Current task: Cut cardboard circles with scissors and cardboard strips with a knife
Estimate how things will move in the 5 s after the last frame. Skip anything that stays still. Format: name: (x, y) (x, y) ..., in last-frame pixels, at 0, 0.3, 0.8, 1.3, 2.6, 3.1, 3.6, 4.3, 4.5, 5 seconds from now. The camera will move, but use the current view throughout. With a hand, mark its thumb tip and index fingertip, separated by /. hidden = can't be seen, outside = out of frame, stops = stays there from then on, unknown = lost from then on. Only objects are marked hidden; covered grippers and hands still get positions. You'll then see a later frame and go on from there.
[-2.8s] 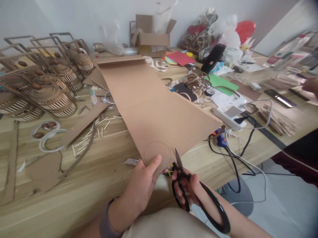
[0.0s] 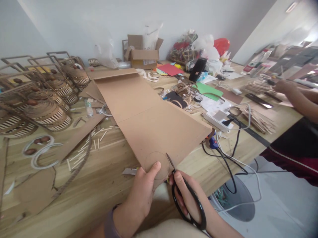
large brown cardboard sheet: (149, 119) (148, 118) (148, 118) (143, 121) (140, 122) (137, 120) stops
black scissors: (181, 188) (182, 186) (182, 183) (178, 186) (178, 189) (216, 183) (185, 166) (175, 168) (175, 168) (174, 170)
left hand: (164, 160)/(161, 163) (162, 158)/(161, 158) (161, 159)/(160, 159) (158, 162)/(152, 161) (155, 163)/(152, 162) (148, 162)/(145, 158) (147, 164)/(147, 161) (148, 164)/(148, 162) (148, 165)/(148, 161) (145, 161)/(146, 158)
right hand: (174, 170)/(169, 185) (176, 168)/(169, 183) (173, 164)/(168, 181) (167, 170)/(163, 185) (168, 171)/(162, 187) (208, 178)/(199, 190) (163, 152)/(180, 177) (152, 153)/(169, 174) (153, 158)/(169, 175) (154, 164)/(168, 178)

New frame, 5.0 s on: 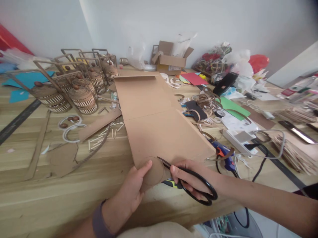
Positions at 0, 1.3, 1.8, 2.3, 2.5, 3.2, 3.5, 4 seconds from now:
large brown cardboard sheet: (157, 121) (154, 120) (153, 120) (150, 119) stops
black scissors: (185, 177) (180, 167) (180, 161) (173, 156) (170, 155) (168, 160) (168, 160) (164, 156)
left hand: (157, 160)/(157, 158) (156, 159)/(153, 154) (155, 160)/(152, 154) (152, 157)/(151, 152) (152, 157)/(151, 152) (143, 157)/(143, 155) (145, 158)/(143, 156) (147, 159)/(144, 156)
right hand: (167, 165)/(176, 183) (161, 157)/(173, 172) (163, 149)/(173, 168) (153, 144)/(169, 164) (148, 147)/(166, 163) (151, 158)/(165, 168) (153, 156)/(163, 167) (146, 154)/(160, 164)

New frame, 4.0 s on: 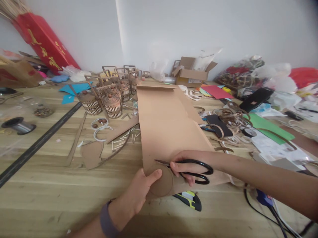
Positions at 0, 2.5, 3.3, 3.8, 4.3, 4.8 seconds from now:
black scissors: (185, 169) (179, 160) (170, 159) (171, 159) (164, 155) (158, 156)
right hand: (168, 163)/(178, 177) (166, 166)/(178, 169) (157, 164)/(171, 170) (160, 167)/(172, 168) (151, 159)/(166, 166) (142, 163)/(164, 167)

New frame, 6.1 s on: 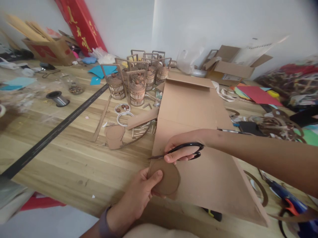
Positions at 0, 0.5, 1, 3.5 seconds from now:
large brown cardboard sheet: (196, 127) (199, 134) (199, 134) (207, 103)
black scissors: (178, 153) (178, 154) (243, 162) (252, 193)
round cardboard cutout: (165, 177) (160, 188) (144, 175) hidden
left hand: (166, 170)/(168, 172) (161, 177)/(161, 182) (143, 161)/(139, 153) (190, 88)/(186, 86)
right hand: (160, 163)/(178, 162) (164, 166)/(177, 161) (237, 158)/(234, 159) (261, 197)/(250, 188)

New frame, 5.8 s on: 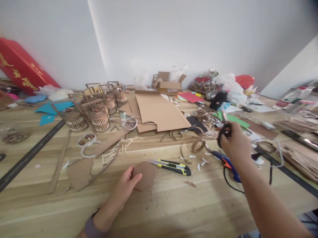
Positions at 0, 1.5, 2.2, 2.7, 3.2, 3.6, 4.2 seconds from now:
black scissors: (225, 131) (158, 171) (162, 163) (163, 165) (166, 172) (161, 184) (161, 186)
round cardboard cutout: (143, 176) (147, 191) (142, 183) (146, 180) (140, 176) (138, 177) (138, 178)
left hand: (143, 173)/(143, 171) (149, 185)/(144, 184) (146, 178)/(146, 172) (149, 170)/(148, 164) (146, 167)/(144, 163) (143, 168)/(141, 164) (142, 169)/(141, 166)
right hand: (215, 133)/(215, 124) (145, 176)/(149, 167) (151, 166)/(151, 158) (153, 168)/(153, 159) (154, 180)/(155, 166) (157, 192)/(152, 185) (155, 193)/(152, 188)

